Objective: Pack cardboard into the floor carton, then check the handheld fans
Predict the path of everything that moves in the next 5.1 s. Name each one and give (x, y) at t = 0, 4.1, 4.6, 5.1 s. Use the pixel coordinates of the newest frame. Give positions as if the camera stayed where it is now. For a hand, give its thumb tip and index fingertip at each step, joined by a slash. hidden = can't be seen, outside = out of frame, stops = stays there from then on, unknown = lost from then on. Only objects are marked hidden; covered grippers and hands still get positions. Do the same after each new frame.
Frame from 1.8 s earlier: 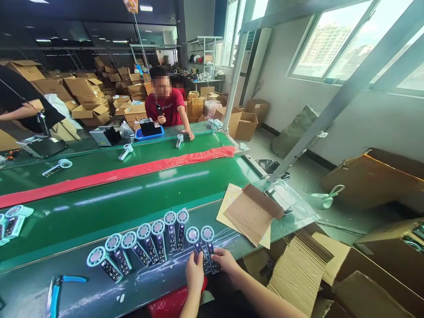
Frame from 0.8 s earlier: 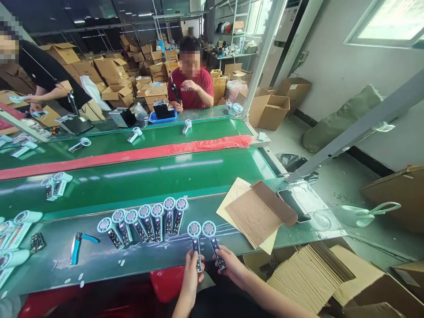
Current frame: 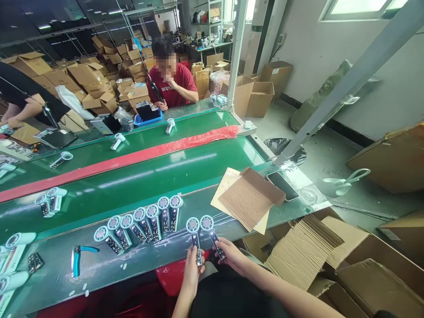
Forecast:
light blue handheld fan: (211, 234) (263, 199) (216, 218) (217, 222)
right hand: (215, 243)/(214, 244) (266, 218)/(244, 207) (224, 227)/(214, 215) (221, 225)/(215, 222)

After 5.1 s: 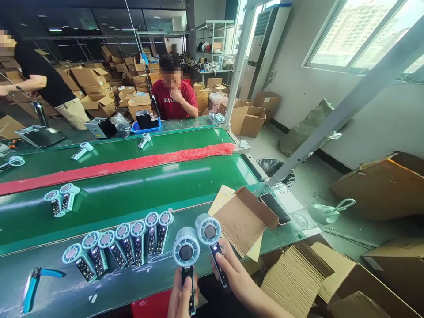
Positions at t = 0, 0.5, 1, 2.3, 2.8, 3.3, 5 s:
light blue handheld fan: (187, 265) (185, 257) (184, 244) (188, 206) (189, 173) (189, 154) (191, 154)
light blue handheld fan: (214, 246) (212, 243) (205, 233) (196, 202) (195, 170) (195, 151) (197, 152)
light blue handheld fan: (54, 201) (54, 201) (54, 201) (54, 201) (54, 201) (54, 201) (145, 232)
light blue handheld fan: (68, 195) (68, 195) (68, 195) (68, 195) (68, 195) (68, 195) (161, 232)
left hand: (187, 273)/(184, 263) (185, 265)/(185, 257) (186, 250)/(189, 247) unknown
right hand: (218, 251)/(211, 247) (216, 249)/(210, 244) (207, 237)/(204, 239) (196, 218)/(199, 206) unknown

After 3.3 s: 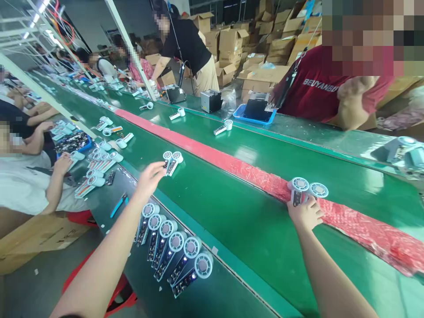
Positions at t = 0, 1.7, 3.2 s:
light blue handheld fan: (298, 191) (304, 198) (304, 198)
light blue handheld fan: (315, 194) (319, 202) (319, 202)
light blue handheld fan: (167, 161) outside outside
light blue handheld fan: (175, 162) outside outside
left hand: (166, 171)/(165, 165) outside outside
right hand: (290, 201)/(312, 197) outside outside

